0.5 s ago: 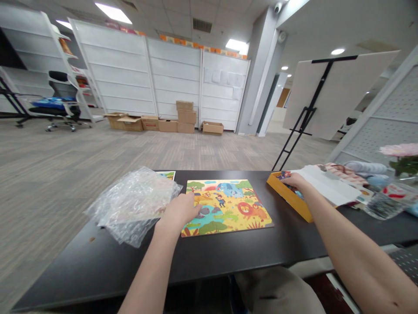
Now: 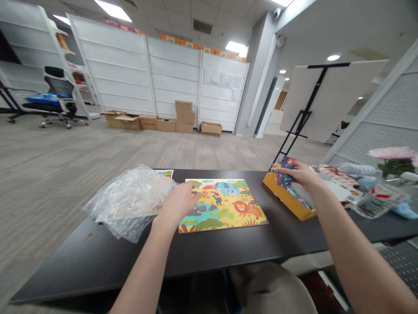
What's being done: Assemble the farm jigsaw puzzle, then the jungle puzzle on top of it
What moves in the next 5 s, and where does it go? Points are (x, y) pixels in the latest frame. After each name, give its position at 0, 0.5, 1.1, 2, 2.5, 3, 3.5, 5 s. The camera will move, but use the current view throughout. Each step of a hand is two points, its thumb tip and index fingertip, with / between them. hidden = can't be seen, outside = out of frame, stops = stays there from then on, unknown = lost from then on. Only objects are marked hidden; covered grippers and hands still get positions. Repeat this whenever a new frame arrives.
stack of dark blue and orange puzzle pieces: (285, 173) (212, 194) (213, 201) (217, 195) (215, 195) (220, 197) (217, 200) (216, 203)
left hand: (199, 193)/(195, 190) (215, 188)/(211, 189) (216, 191)/(213, 186) (218, 184)/(218, 186) (219, 184)/(216, 185) (223, 204)/(223, 190) (218, 210)/(221, 193) (220, 210)/(219, 195)
right hand: (270, 170)/(275, 168) (206, 191)/(207, 187) (212, 204)/(211, 191) (221, 191)/(221, 188) (218, 194)/(218, 184) (222, 204)/(221, 191) (221, 206)/(216, 192) (292, 195)/(296, 196)

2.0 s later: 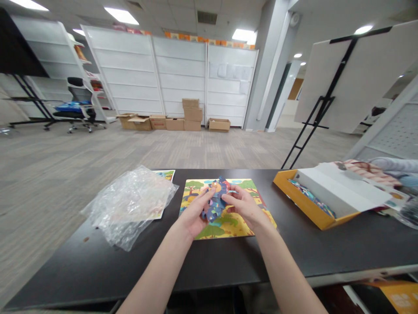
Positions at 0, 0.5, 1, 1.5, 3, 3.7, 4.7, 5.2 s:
bunch of teal puzzle pieces: (316, 200) (316, 200) (316, 200) (316, 200) (314, 197) (312, 192) (301, 184) (297, 180)
left hand: (218, 187)/(219, 189) (219, 187)/(217, 188) (224, 210)/(224, 194) (219, 216)/(222, 197) (221, 216)/(221, 198) (218, 212)/(217, 196) (216, 211)/(216, 193) (216, 213)/(217, 197)
right hand: (221, 196)/(223, 191) (218, 199)/(219, 187) (223, 209)/(222, 195) (223, 211)/(217, 195) (310, 198)/(315, 199) (311, 205)/(317, 206) (295, 187)/(302, 192) unknown

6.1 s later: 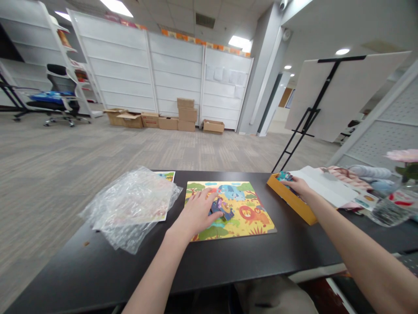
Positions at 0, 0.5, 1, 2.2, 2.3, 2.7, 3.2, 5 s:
bunch of teal puzzle pieces: (285, 178) (308, 171) (247, 203) (245, 207) stops
right hand: (279, 181)/(284, 180) (305, 168)/(305, 165) (242, 203)/(240, 196) (305, 199)/(304, 194) (308, 205)/(303, 198) (310, 214)/(303, 209) (309, 213)/(302, 209) unknown

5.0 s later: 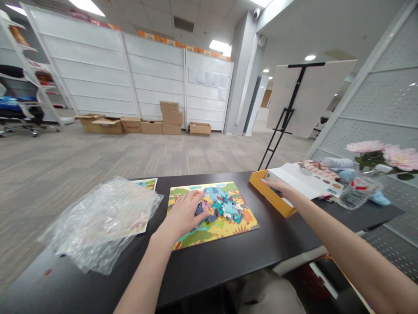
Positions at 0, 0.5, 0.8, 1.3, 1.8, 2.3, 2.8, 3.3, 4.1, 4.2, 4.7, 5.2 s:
cluster of dark blue puzzle pieces: hidden hidden hidden hidden hidden (258, 180) (270, 179) (232, 188) (224, 195) stops
yellow cardboard box with white lid: (281, 190) (279, 190) (277, 190) (274, 190) stops

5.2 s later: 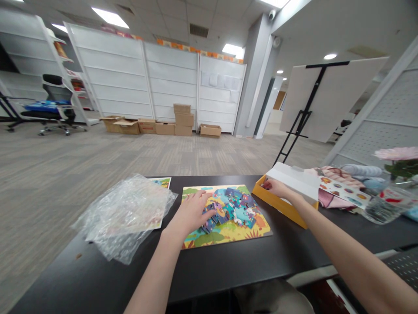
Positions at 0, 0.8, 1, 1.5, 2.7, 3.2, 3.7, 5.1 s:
stack of dark blue and orange puzzle pieces: (213, 217) (213, 217) (213, 217) (213, 217) (213, 217) (213, 217) (215, 215) (236, 220)
bunch of teal puzzle pieces: (241, 213) (241, 213) (241, 213) (241, 213) (241, 213) (241, 213) (240, 213) (252, 215)
single blue puzzle piece: (266, 186) (266, 222) (268, 227) stops
yellow cardboard box with white lid: (287, 195) (287, 195) (287, 195) (287, 196) hidden (311, 196) stops
left hand: (214, 210)/(213, 196) (215, 209)/(214, 196) (215, 209)/(215, 196) (215, 209)/(215, 196) (213, 210)/(213, 197) (207, 206)/(206, 205) (220, 230)/(217, 204) (245, 231)/(242, 207)
right hand: (264, 193)/(264, 189) (264, 217)/(265, 215) (266, 216)/(268, 220) (310, 201)/(317, 204) unknown

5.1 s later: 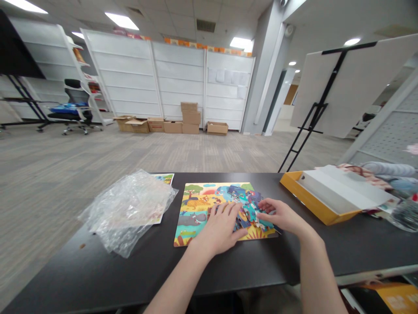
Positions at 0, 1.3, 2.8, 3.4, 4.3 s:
stack of dark blue and orange puzzle pieces: (237, 219) (227, 221) (233, 218) (241, 215) (249, 217)
bunch of teal puzzle pieces: (255, 215) (270, 206) (280, 211) stops
left hand: (247, 231)/(244, 205) (220, 235)/(221, 216) (224, 226)/(225, 203) (220, 218)/(222, 204) (234, 229)/(229, 213)
right hand: (257, 214)/(258, 209) (272, 198)/(273, 194) (234, 234)/(229, 211) (239, 222)/(239, 213) (254, 228)/(247, 214)

